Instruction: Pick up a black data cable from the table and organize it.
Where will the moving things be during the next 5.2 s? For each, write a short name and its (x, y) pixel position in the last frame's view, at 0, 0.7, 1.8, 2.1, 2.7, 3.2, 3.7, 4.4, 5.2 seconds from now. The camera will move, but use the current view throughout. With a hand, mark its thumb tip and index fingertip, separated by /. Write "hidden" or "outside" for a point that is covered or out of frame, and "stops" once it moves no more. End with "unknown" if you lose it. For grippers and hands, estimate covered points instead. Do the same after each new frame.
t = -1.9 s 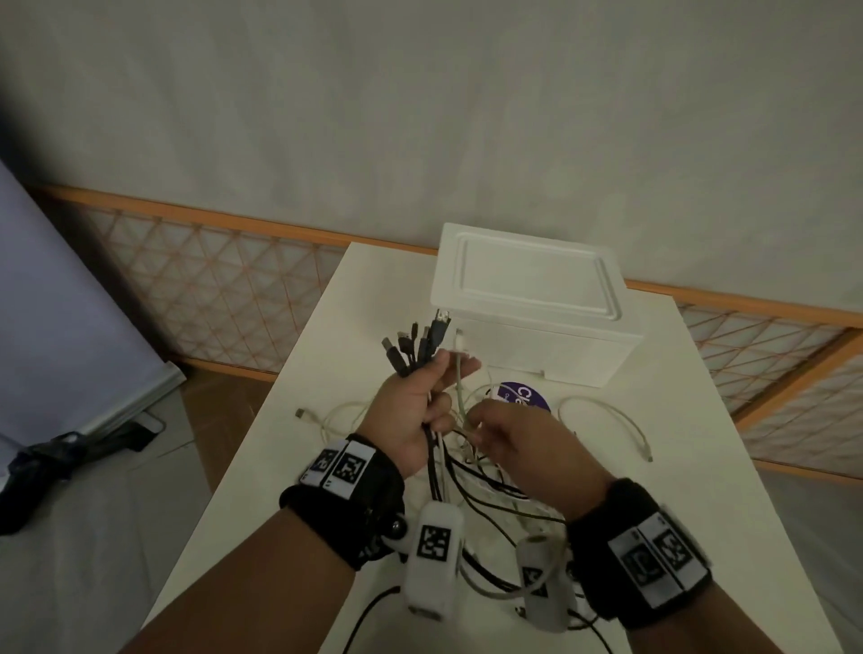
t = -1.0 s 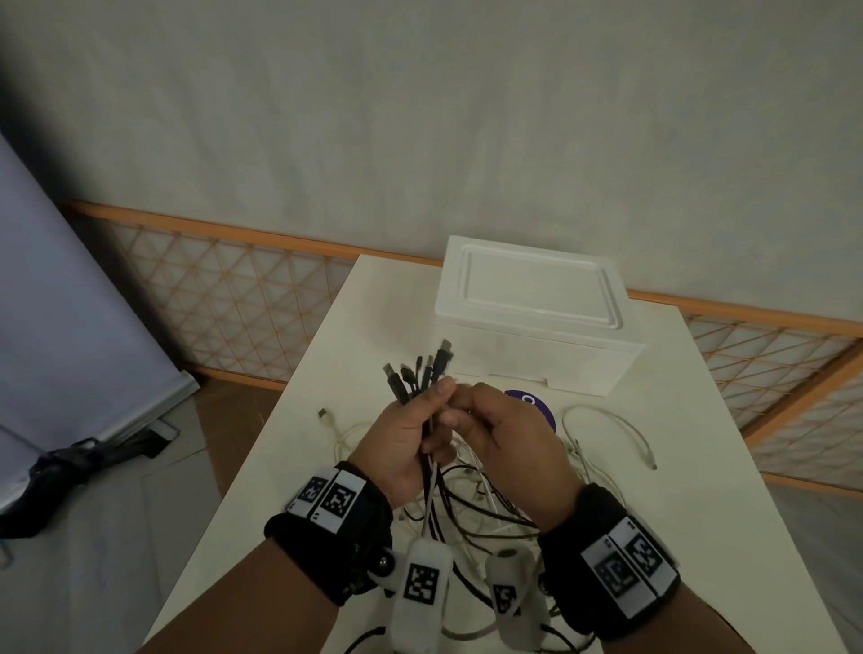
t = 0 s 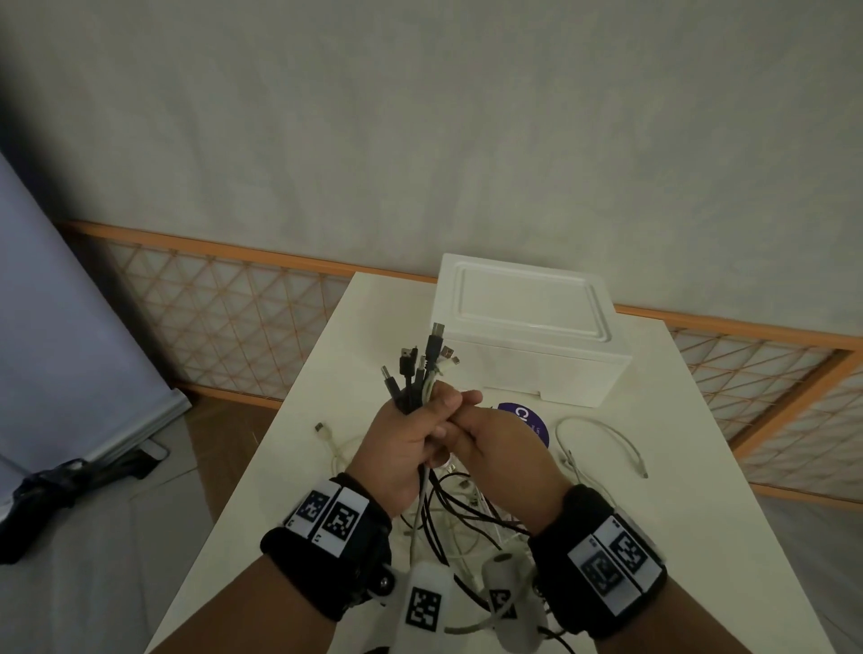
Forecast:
bundle of black and white data cables: (414, 394) (393, 383) (434, 362) (447, 361) (432, 339) (420, 331) (427, 377) (437, 440) (418, 425)
thick off-white data cable: (431, 391) (464, 383) (561, 367) (482, 386) (353, 357) (462, 393) (461, 303) (707, 213) (715, 362)
left hand: (459, 386)/(458, 403) (438, 376)/(441, 377) (481, 377)/(475, 350) (489, 361)/(487, 360) (462, 341)/(460, 342) (444, 326)/(453, 337) (453, 387)/(457, 381) (448, 455)/(440, 452) (438, 431)/(434, 440)
right hand: (434, 423)/(432, 434) (481, 380)/(464, 375) (484, 365)/(477, 372) (475, 357)/(471, 346) (472, 388)/(451, 378) (472, 439)/(449, 432) (480, 370)/(465, 368) (630, 251)/(621, 248) (778, 251)/(751, 245)

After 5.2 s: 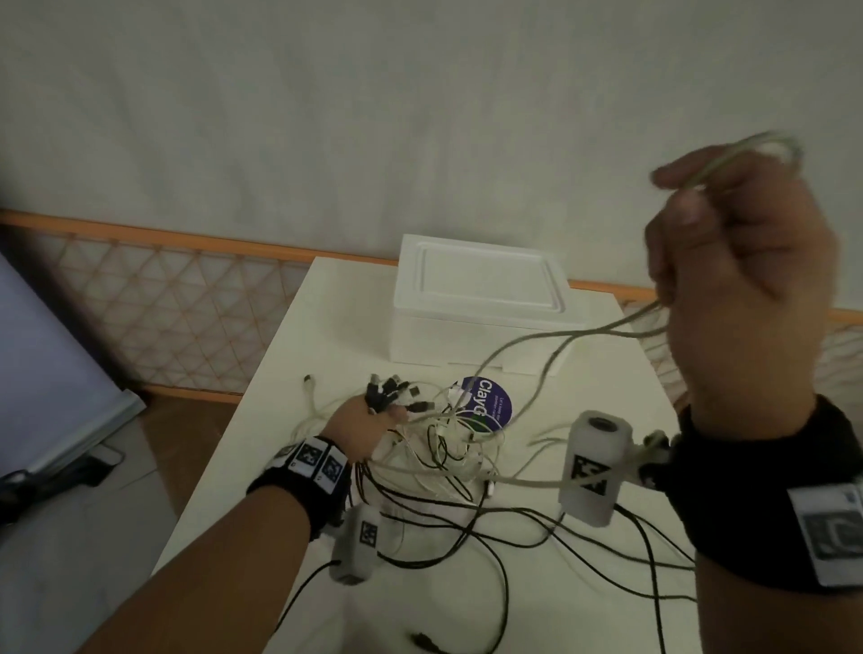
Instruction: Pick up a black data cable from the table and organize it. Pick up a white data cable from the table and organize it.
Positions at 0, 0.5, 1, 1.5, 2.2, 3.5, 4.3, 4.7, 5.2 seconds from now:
bundle of black and white data cables: (386, 399) (372, 372) (362, 420) (361, 432) (377, 400) (319, 460) (311, 443) (359, 426) (298, 399)
thick off-white data cable: (647, 313) (608, 415) (601, 435) (581, 457) (592, 463) (581, 472) hidden hidden hidden
thin black data cable: hidden hidden hidden hidden (486, 432) (374, 486) (472, 462) (479, 405) (418, 429)
left hand: (405, 403)/(402, 413) (419, 368)/(390, 389) (421, 428)/(398, 430) (395, 405)/(400, 441) (388, 378)/(399, 433) (341, 444)/(335, 475) (325, 428)/(344, 425) (381, 401)/(379, 433) (324, 378)/(320, 400)
right hand: (685, 198)/(663, 193) (457, 436)/(451, 390) (405, 432)/(397, 443) (392, 466)/(373, 456) (407, 531)/(407, 459) (396, 514)/(380, 489) (516, 463)/(528, 472) (506, 368)/(512, 383) (475, 453)/(487, 462)

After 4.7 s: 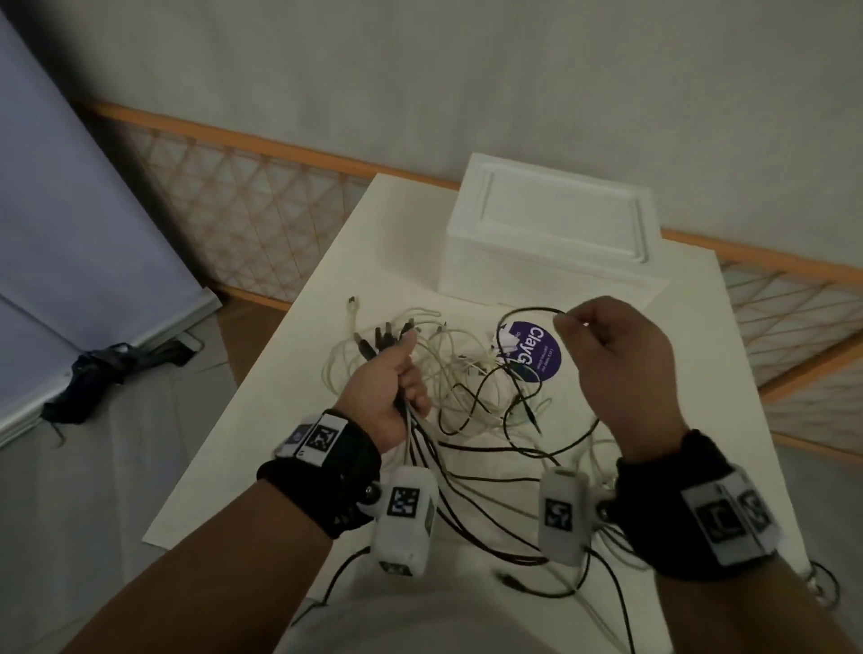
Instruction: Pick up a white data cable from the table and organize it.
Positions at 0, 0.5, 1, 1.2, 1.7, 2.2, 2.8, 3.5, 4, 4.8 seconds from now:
bundle of black and white data cables: (388, 353) (327, 316) (423, 304) (423, 288) (379, 252) (415, 284) (374, 277) (367, 356) (343, 370) (322, 372)
thin black data cable: (519, 353) (447, 368) (482, 278) (477, 247) (406, 314) (536, 228) (451, 242) (465, 387) (496, 382) (378, 360)
left hand: (416, 332)/(407, 364) (355, 298)/(348, 321) (479, 340)/(475, 330) (481, 325)/(441, 323) (455, 274)/(419, 296) (494, 316)/(462, 319) (440, 292)/(455, 282) (411, 363)/(389, 382) (386, 382)/(357, 404) (349, 351)/(369, 378)
right hand: (560, 316)/(563, 335) (508, 403)/(520, 414) (498, 282)/(495, 294) (496, 256)/(506, 244) (457, 375)/(442, 370) (538, 268)/(528, 257) (484, 306)/(475, 318) (507, 376)/(508, 313) (562, 362)/(562, 370) (364, 430)/(368, 425)

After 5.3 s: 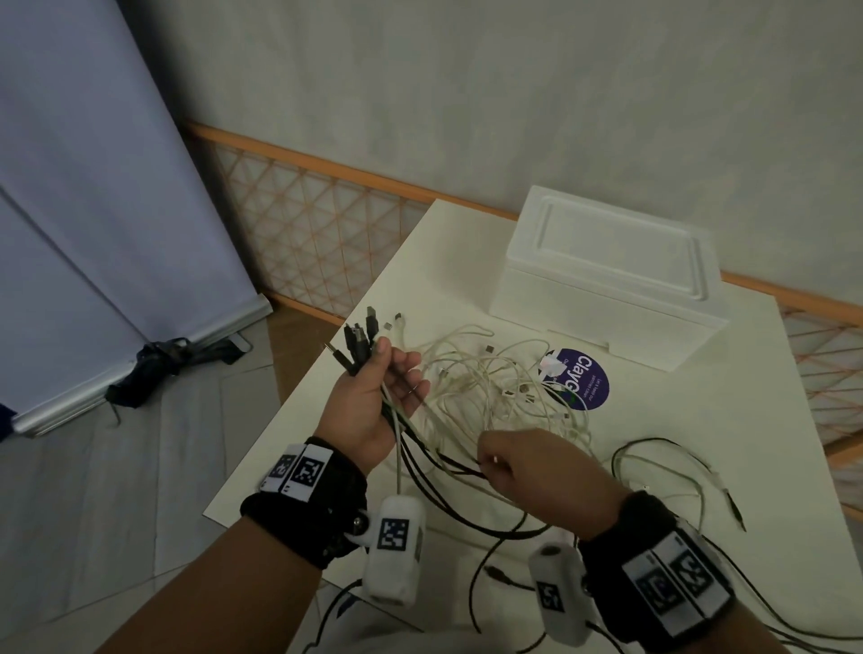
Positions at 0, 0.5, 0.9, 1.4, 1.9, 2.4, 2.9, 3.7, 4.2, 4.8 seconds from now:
bundle of black and white data cables: (367, 361) (395, 367) (349, 403) (315, 441) (333, 384) (364, 357) (384, 329) (386, 317) (412, 318) (430, 308)
white USB data cable: hidden hidden (446, 378) (446, 378) (424, 361) (423, 356) (476, 257) (431, 322) (450, 309) (461, 285)
left hand: (385, 336)/(401, 358) (427, 342)/(410, 380) (348, 352)/(353, 380) (337, 420)/(343, 438) (360, 373)/(353, 394) (388, 360)/(394, 367) (409, 322)/(411, 339) (410, 300)/(431, 313) (450, 322)/(446, 322) (477, 335)/(465, 325)
right hand: (481, 459)/(481, 465) (400, 465)/(423, 392) (472, 507)/(462, 497) (518, 519)/(515, 462) (426, 366)/(428, 357) (419, 359)/(429, 370) (483, 264)/(487, 255) (428, 348)/(417, 337) (456, 315)/(461, 316) (483, 273)/(482, 256)

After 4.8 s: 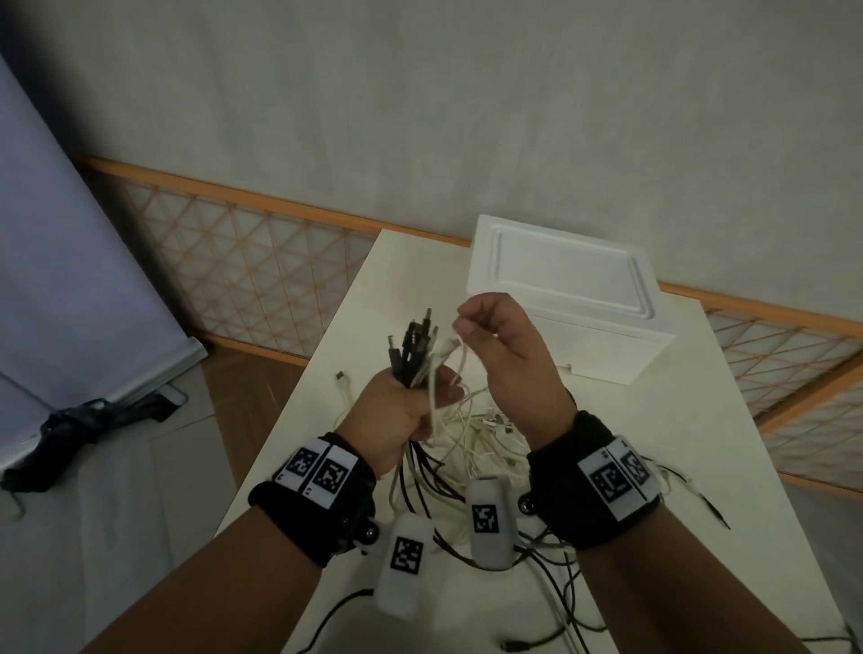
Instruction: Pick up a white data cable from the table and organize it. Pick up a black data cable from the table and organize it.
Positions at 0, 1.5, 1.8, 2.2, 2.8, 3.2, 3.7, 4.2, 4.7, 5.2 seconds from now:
bundle of black and white data cables: (409, 368) (387, 375) (399, 365) (374, 399) (397, 412) (359, 549) (319, 526) (326, 474) (359, 391) (366, 392)
white USB data cable: (448, 353) (478, 325) (447, 365) (523, 332) hidden hidden hidden hidden hidden hidden
white USB data cable: hidden hidden hidden hidden hidden (451, 487) (451, 487) (473, 424) (457, 463) (484, 460)
tangle of white cables: (475, 434) (475, 434) (475, 434) (475, 434) (475, 434) (475, 434) (475, 434) (484, 399) (495, 399) (495, 399)
left hand: (460, 392)/(448, 383) (431, 384)/(424, 385) (444, 376)/(439, 371) (401, 401)/(407, 416) (423, 381)/(421, 438) (287, 465)/(307, 515) (341, 496)/(360, 498) (353, 456)/(370, 466) (380, 371)/(397, 372) (414, 377)/(398, 397)
right hand: (464, 331)/(461, 314) (488, 315)/(488, 299) (429, 396)/(426, 401) (538, 341)/(547, 355) (417, 540)/(414, 505) (585, 574)/(612, 574) (476, 535)/(446, 513) (474, 428)/(472, 431) (498, 475)/(493, 476) (489, 466)/(482, 464)

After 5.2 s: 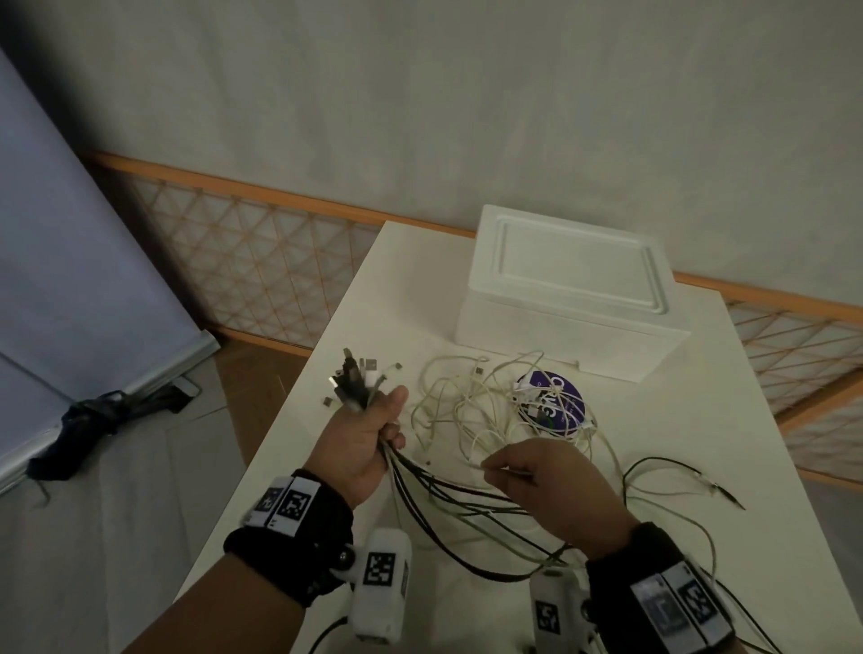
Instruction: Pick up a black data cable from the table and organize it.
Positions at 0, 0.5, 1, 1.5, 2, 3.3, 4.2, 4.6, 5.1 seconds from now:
bundle of black and white data cables: (355, 395) (361, 396) (398, 367) (431, 400) (411, 372) (380, 399) (337, 532) (308, 498) (365, 443)
white USB data cable: (479, 467) (523, 410) (424, 384) (532, 326) (442, 400) (465, 511) hidden hidden hidden
tangle of white cables: (485, 405) (485, 405) (485, 405) (485, 405) (485, 405) (485, 405) (485, 405) (485, 405) (512, 438)
left hand: (405, 380)/(389, 400) (410, 397)/(394, 411) (457, 386)/(453, 387) (465, 418)/(469, 406) (460, 383)/(459, 378) (412, 379)/(395, 428) (320, 448)/(316, 485) (320, 464)/(337, 507) (406, 429)/(412, 452)
right hand: (483, 473)/(476, 470) (533, 418)/(527, 422) (447, 390)/(440, 375) (552, 311)/(534, 294) (443, 402)/(441, 363) (484, 454)/(500, 387) (598, 581)/(625, 574) (482, 487)/(486, 472) (503, 428)/(504, 430)

